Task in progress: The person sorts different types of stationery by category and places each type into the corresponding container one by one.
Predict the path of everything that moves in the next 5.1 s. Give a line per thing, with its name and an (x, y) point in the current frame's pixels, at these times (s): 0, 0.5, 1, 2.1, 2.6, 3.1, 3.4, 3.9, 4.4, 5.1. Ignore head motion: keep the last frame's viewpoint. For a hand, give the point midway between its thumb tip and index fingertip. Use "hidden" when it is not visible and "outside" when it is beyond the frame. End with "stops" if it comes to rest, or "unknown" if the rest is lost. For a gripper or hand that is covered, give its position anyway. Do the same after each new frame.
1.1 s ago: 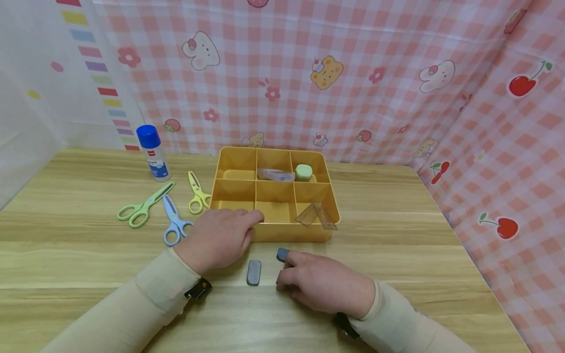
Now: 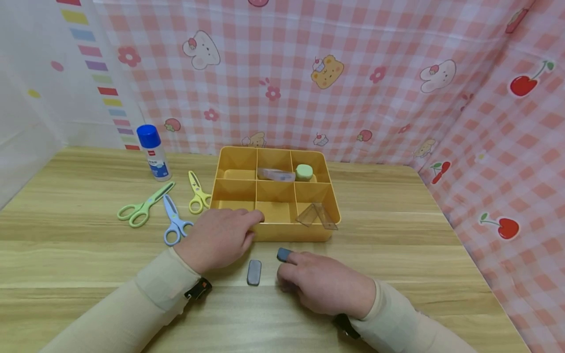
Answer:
purple eraser: hidden (290, 288) (290, 278) (308, 230) (315, 218) (321, 211) (316, 209) (290, 209) (287, 216) (284, 217)
right hand: (285, 281) (289, 284) (289, 278) (304, 231) (313, 218) (318, 211) (312, 207) (287, 209) (282, 216) (280, 214)

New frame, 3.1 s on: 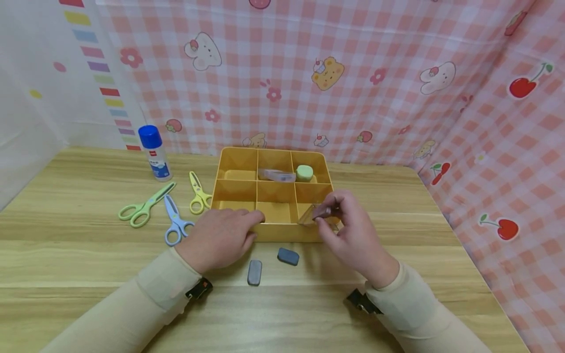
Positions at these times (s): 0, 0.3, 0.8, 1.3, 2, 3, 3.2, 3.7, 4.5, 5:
purple eraser: (321, 212) (316, 209) (290, 209) (288, 216) stops
right hand: (319, 211) (312, 208) (287, 210) (282, 216) (281, 215) (281, 214) (281, 218) (271, 237) (274, 252) (276, 254)

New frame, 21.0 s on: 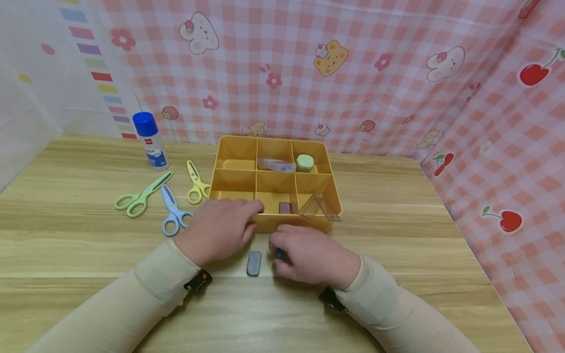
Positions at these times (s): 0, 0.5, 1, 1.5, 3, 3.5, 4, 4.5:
left hand: (257, 218) (257, 218) (258, 218) (257, 218) (258, 208) (256, 205) (255, 205) (251, 214)
right hand: (276, 256) (276, 256) (276, 257) (274, 254) (274, 205) (248, 249) (247, 271) (255, 268)

